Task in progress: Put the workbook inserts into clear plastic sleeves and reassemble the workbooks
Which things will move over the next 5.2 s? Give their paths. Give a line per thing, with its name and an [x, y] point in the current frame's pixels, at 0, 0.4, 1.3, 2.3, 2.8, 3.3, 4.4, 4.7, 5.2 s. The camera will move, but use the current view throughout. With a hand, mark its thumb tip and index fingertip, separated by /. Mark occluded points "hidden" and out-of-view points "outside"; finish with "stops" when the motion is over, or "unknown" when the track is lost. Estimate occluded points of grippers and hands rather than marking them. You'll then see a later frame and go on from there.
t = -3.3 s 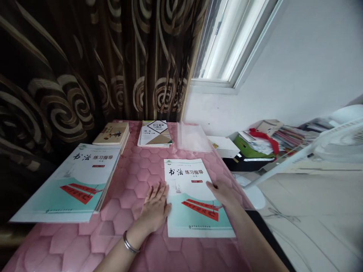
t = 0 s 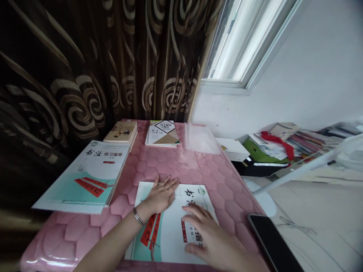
left hand: [173, 195]/[179, 184] [167, 203]/[173, 193] [150, 207]/[152, 193] outside/[162, 226] [145, 264]/[163, 230] [148, 198]/[146, 199] [145, 201]/[142, 198] [150, 220]/[149, 217] [151, 263]/[166, 249]
right hand: [187, 244]/[179, 220] [194, 267]/[177, 228] [197, 217]/[196, 199] [196, 219]/[196, 201] [204, 221]/[197, 206] [196, 205]/[196, 211] [174, 215]/[178, 222] [167, 249]/[168, 254] [179, 271]/[172, 252]

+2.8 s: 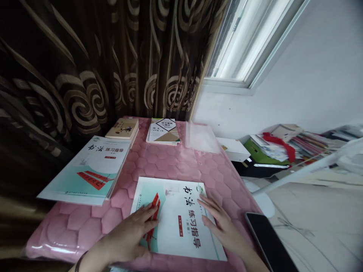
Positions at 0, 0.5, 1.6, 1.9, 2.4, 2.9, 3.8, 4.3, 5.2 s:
white and teal calligraphy workbook: [173, 215] [174, 214] [171, 215] [172, 213] [173, 214] [173, 214] [172, 217] [174, 214] [173, 207]
left hand: [143, 253]/[161, 223] [148, 192]/[146, 193] [145, 194]/[143, 192] [149, 213]/[149, 210] [150, 252]/[164, 241] [142, 246]/[157, 244] [154, 199]/[157, 198] [145, 173]/[143, 169] [148, 171]/[145, 172]
right hand: [202, 216]/[196, 202] [195, 200]/[194, 207] [172, 209]/[176, 216] [165, 240]/[166, 245] [176, 261]/[170, 244] [178, 259]/[170, 245] [181, 201]/[181, 208] [187, 179]/[186, 184] [155, 178]/[155, 164]

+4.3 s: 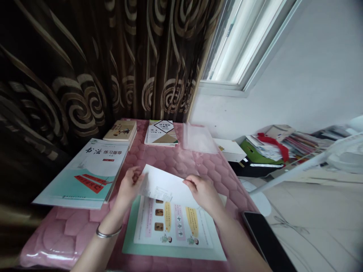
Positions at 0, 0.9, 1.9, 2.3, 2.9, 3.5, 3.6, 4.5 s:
white and teal calligraphy workbook: [173, 215] [173, 209] [173, 209] [174, 207] [174, 208] [173, 206] stops
clear plastic sleeve: [169, 159] [169, 159] [173, 162] [175, 164] [174, 168] [174, 167] [174, 166] [171, 160]
left hand: [144, 175]/[142, 171] [147, 173]/[144, 174] [147, 161]/[146, 160] [151, 163]/[149, 162] [147, 168]/[147, 163] [145, 169]/[146, 166] [148, 171]/[148, 167] [146, 168]/[144, 168]
right hand: [186, 180]/[185, 186] [154, 180]/[154, 166] [151, 201]/[145, 187] [149, 192]/[148, 176] [147, 200]/[147, 183] [147, 196]/[146, 182] [146, 196]/[145, 182] [197, 168]/[200, 160]

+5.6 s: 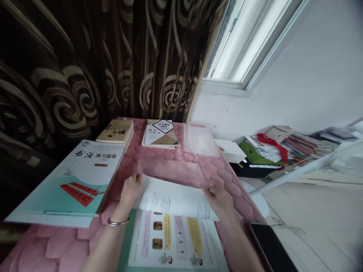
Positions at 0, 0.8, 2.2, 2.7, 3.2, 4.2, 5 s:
clear plastic sleeve: [172, 171] [169, 172] [177, 179] [179, 178] [172, 176] [174, 179] [175, 179]
left hand: [140, 174]/[140, 180] [140, 175]/[141, 183] [167, 177]/[169, 176] [171, 177]/[173, 179] [145, 175]/[148, 177] [140, 177]/[138, 171] [139, 180]/[142, 172]

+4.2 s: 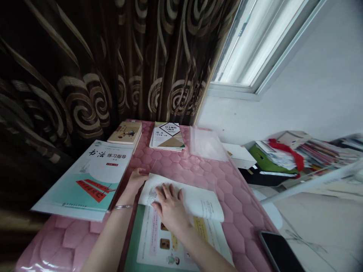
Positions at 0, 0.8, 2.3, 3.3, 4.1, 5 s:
left hand: [148, 177]/[146, 171] [148, 180]/[150, 172] [144, 181]/[145, 178] [149, 175]/[144, 174] [149, 176]/[148, 179] [152, 176]/[148, 180]
right hand: [153, 203]/[155, 188] [143, 202]/[148, 182] [150, 185]/[153, 175] [150, 184]/[152, 173] unknown

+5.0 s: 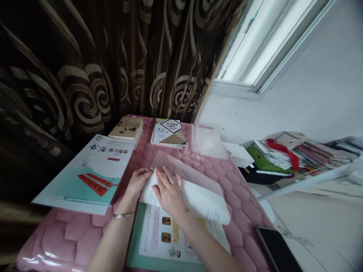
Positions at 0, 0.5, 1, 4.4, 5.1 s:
white and teal calligraphy workbook: [181, 219] [181, 220] [182, 219] [179, 211] [181, 207]
clear plastic sleeve: [187, 172] [189, 171] [189, 172] [178, 175] [183, 167]
left hand: [155, 171]/[151, 176] [156, 171]/[156, 175] [156, 170]/[156, 174] [147, 174]/[142, 170] [150, 169]/[145, 171]
right hand: [153, 186]/[153, 173] [154, 188]/[153, 175] [155, 188]/[154, 174] [210, 179]/[212, 177] [215, 178]/[212, 180]

